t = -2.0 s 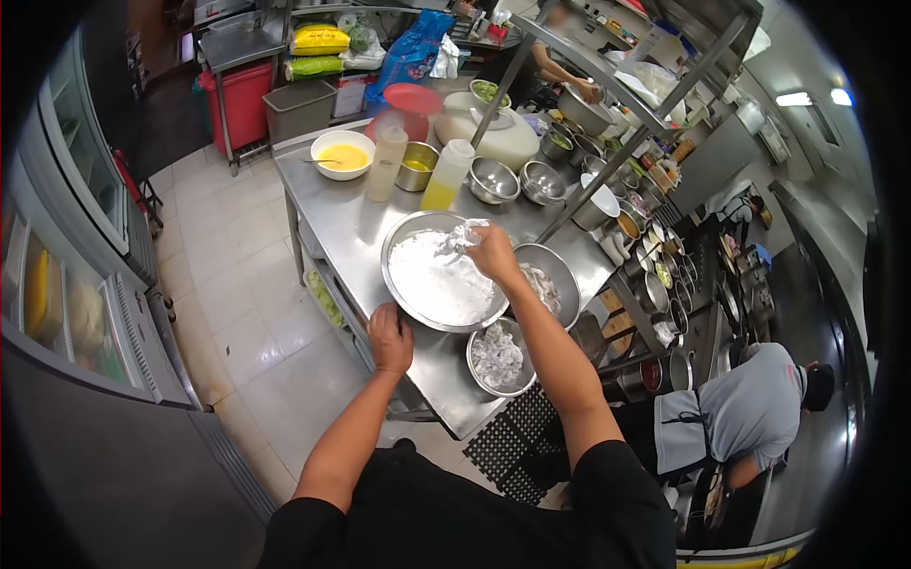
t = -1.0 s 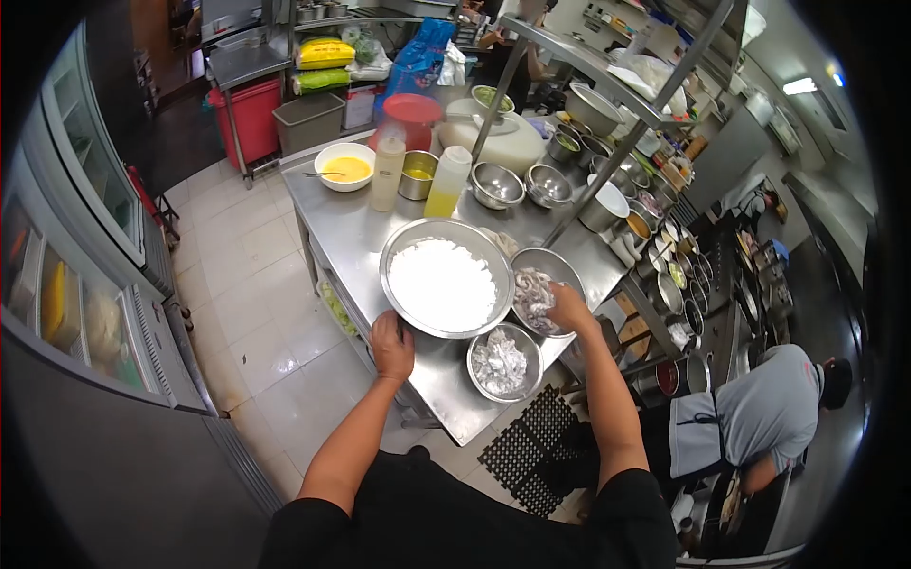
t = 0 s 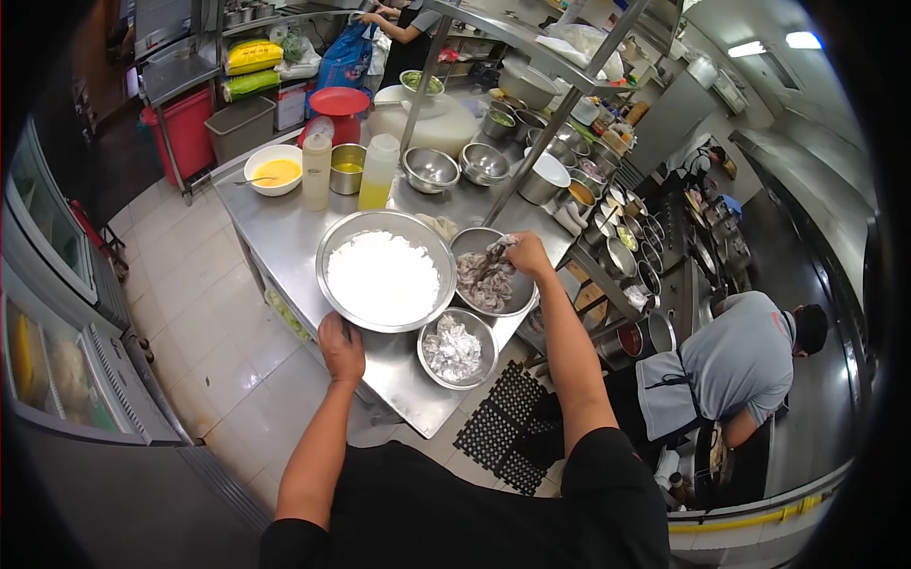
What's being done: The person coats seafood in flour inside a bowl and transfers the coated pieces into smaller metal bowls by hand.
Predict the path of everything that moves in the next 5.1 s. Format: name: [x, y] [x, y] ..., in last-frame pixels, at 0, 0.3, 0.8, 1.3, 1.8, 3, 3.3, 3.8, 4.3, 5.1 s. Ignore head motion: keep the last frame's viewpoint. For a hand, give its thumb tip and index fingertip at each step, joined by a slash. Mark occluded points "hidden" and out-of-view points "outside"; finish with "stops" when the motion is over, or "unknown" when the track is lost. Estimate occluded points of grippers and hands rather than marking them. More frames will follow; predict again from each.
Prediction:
second handful of squid pieces: [495, 256] [504, 251] [496, 256] [503, 250] [516, 186] [386, 282] [384, 285] [381, 283] [384, 289] [390, 261]
right hand: [508, 252]/[504, 245] [516, 243]/[515, 242] [511, 248]/[509, 246] [519, 240]/[517, 237] [527, 182]/[523, 178] [376, 249]/[387, 238] [379, 260]/[387, 245] [391, 272]/[376, 259] [349, 296]/[346, 265] [399, 269]/[384, 252]

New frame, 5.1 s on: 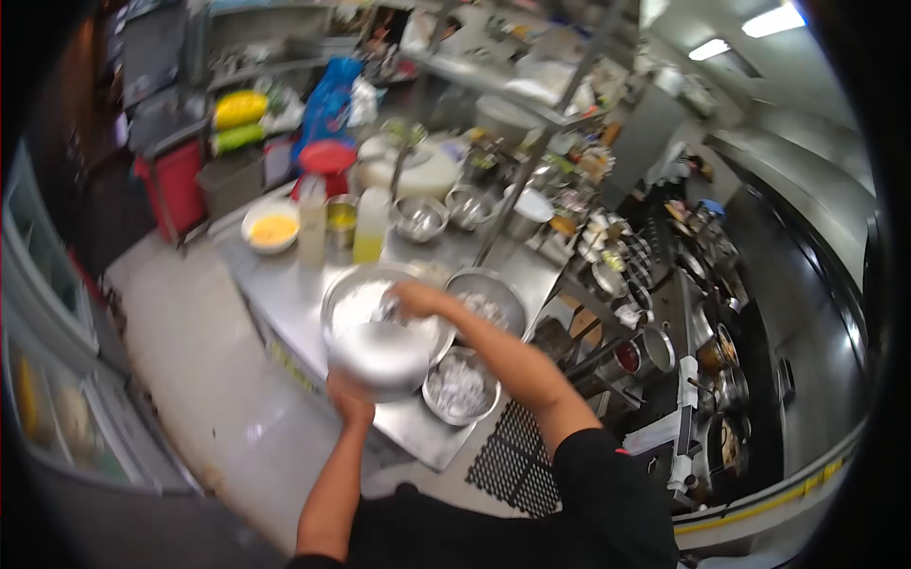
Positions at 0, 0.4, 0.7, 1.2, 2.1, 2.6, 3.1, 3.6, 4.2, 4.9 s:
second handful of squid pieces: [390, 309] [389, 314] [385, 329] [389, 329] [381, 315] [389, 310] [385, 326] [383, 328] [384, 337] [389, 308]
right hand: [399, 315]/[383, 301] [399, 305]/[401, 290] [407, 324]/[396, 304] [408, 333]/[395, 311] [399, 330]/[381, 296] [397, 306]/[390, 288] [415, 313]/[399, 300] [390, 318]/[374, 298] [395, 343]/[368, 324] [400, 306]/[392, 285]

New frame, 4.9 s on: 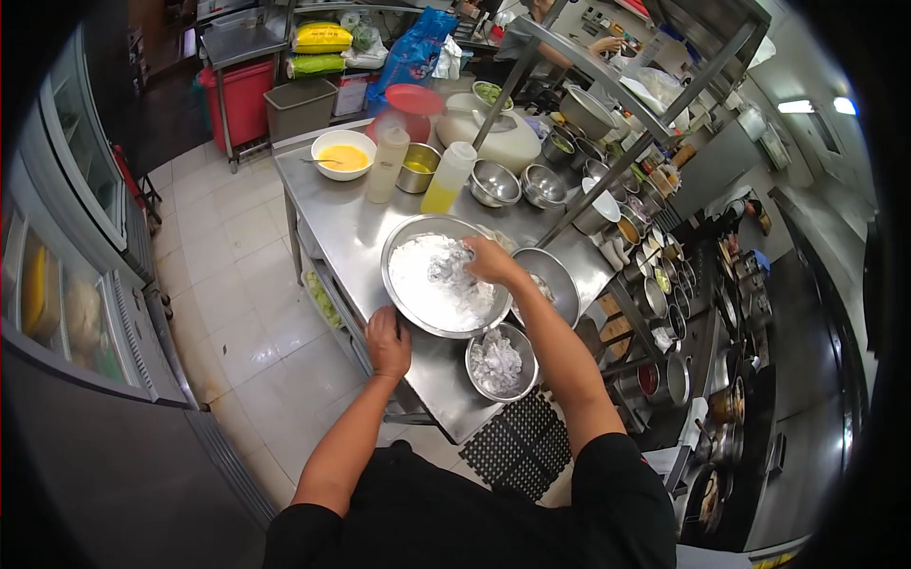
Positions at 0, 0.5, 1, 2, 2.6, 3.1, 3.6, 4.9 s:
second handful of squid pieces: [453, 266] [454, 266] [448, 278] [480, 227] [512, 340] [494, 356] [498, 363] [498, 363]
small clump of floured squid: hidden hidden hidden [467, 277] [467, 277] [467, 277] [470, 282] [519, 350]
right hand: [465, 266]/[461, 244] [465, 277]/[458, 249] [468, 291]/[449, 261] [485, 239]/[487, 218] [525, 350]/[521, 326] [495, 378]/[494, 348] [484, 293]/[482, 281] [527, 362]/[526, 343]

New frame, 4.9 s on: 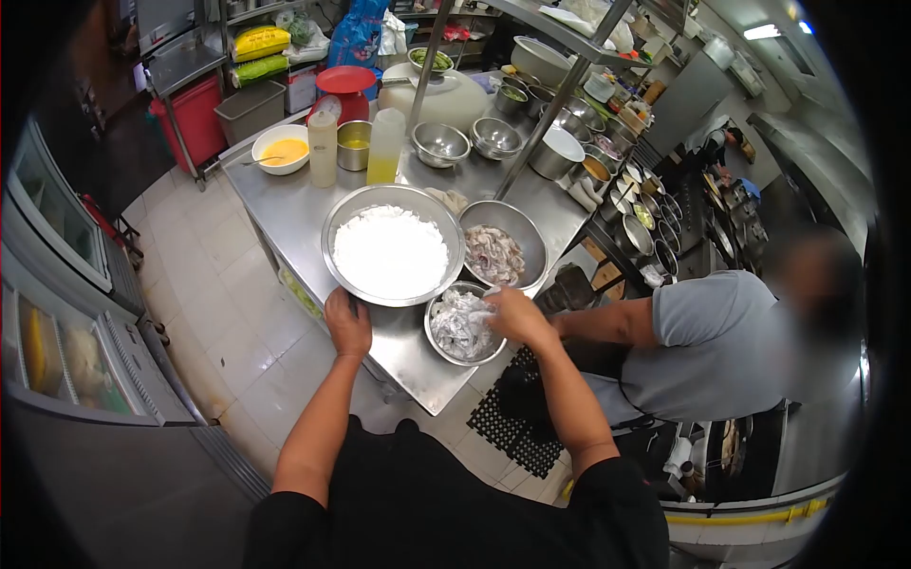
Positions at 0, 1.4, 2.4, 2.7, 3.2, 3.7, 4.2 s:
third handful of squid pieces: hidden hidden hidden hidden hidden [481, 250] [501, 247]
right hand: [487, 319]/[484, 299] [411, 253]/[402, 249] [449, 299]/[459, 290] [460, 299]/[472, 286] [491, 305]/[492, 290] [495, 270]/[472, 246] [512, 249]/[507, 240]

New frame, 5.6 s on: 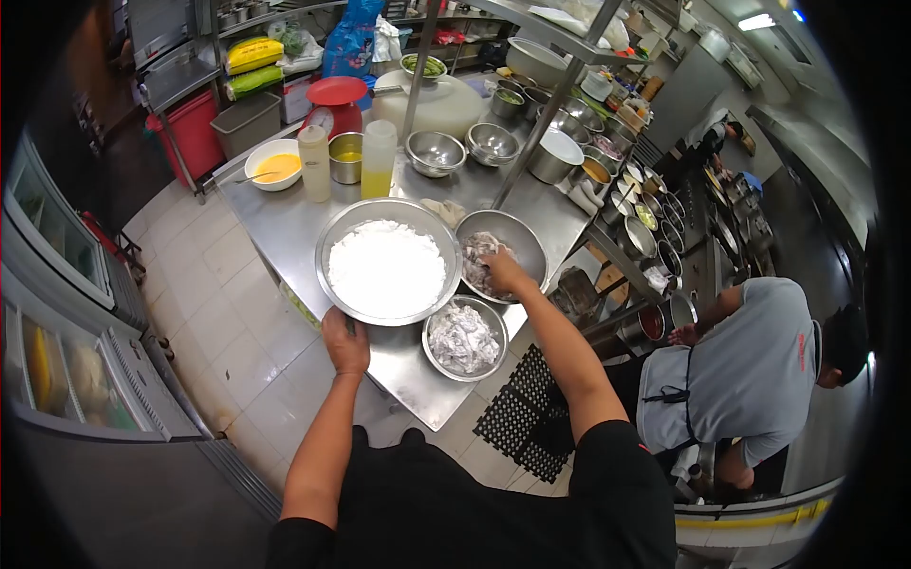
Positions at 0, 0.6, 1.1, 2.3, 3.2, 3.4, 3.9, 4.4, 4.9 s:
third handful of squid pieces: [484, 259] [502, 249] [481, 262] [514, 239] [529, 238] [541, 212] [397, 232] [373, 266] [370, 270]
right hand: [490, 278]/[483, 261] [498, 251]/[496, 244] [482, 264]/[485, 255] [519, 235]/[515, 230] [535, 231]/[533, 225] [545, 209]/[540, 202] [390, 219]/[399, 215] [390, 248]/[379, 228] [379, 254]/[372, 239]

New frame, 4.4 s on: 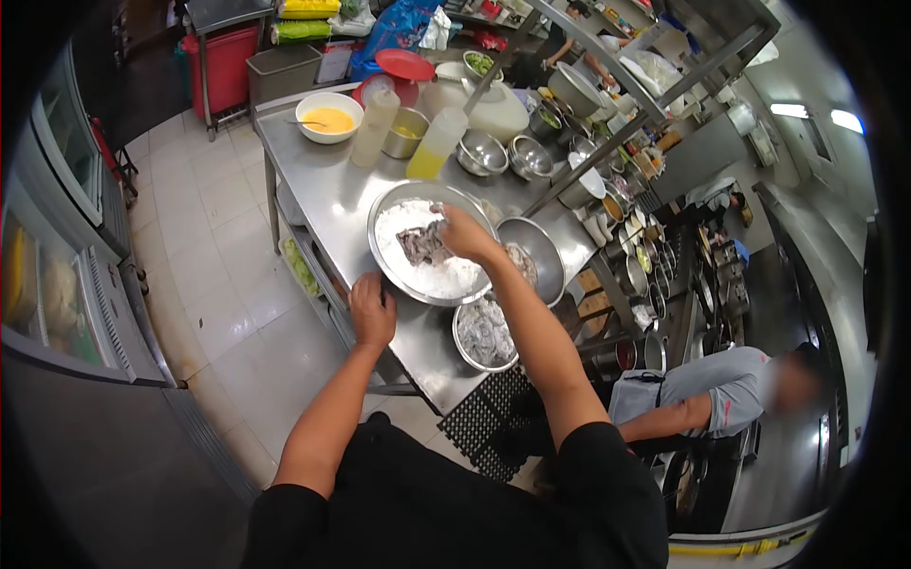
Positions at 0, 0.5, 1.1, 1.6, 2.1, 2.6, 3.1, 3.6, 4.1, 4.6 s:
third handful of squid pieces: [423, 243] [423, 246] [421, 247] [420, 250] [434, 231] [426, 250] [417, 252] [444, 226] [442, 228] [430, 241]
right hand: [446, 230]/[436, 208] [438, 233]/[432, 217] [455, 250]/[451, 232] [421, 257]/[424, 224] [444, 229]/[448, 202] [453, 267]/[450, 247] [425, 272]/[409, 234] [454, 227]/[452, 207] [450, 235]/[446, 214] [462, 232]/[451, 222]

